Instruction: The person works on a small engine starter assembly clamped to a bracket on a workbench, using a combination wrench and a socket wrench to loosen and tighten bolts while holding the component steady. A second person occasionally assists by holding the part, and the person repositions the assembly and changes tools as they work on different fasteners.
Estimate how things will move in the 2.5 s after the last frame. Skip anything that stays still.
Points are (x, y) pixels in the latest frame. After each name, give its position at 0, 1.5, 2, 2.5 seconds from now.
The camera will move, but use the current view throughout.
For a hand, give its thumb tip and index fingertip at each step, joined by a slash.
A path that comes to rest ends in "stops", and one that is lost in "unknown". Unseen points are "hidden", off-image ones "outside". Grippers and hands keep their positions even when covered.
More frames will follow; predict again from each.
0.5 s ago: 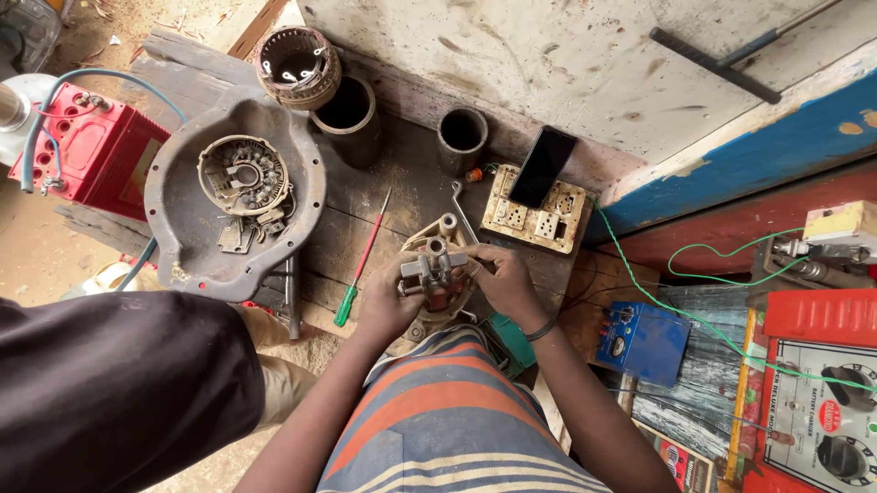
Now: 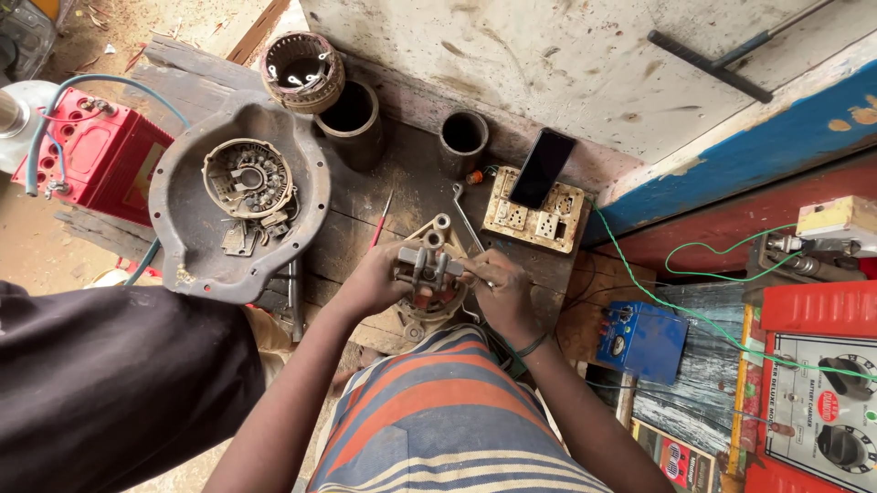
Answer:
left hand: (426, 293)/(435, 259) (438, 296)/(444, 265) (447, 304)/(446, 262) (446, 311)/(447, 267)
right hand: (459, 277)/(455, 262) (471, 274)/(464, 280) (474, 277)/(467, 282) (473, 281)/(465, 272)

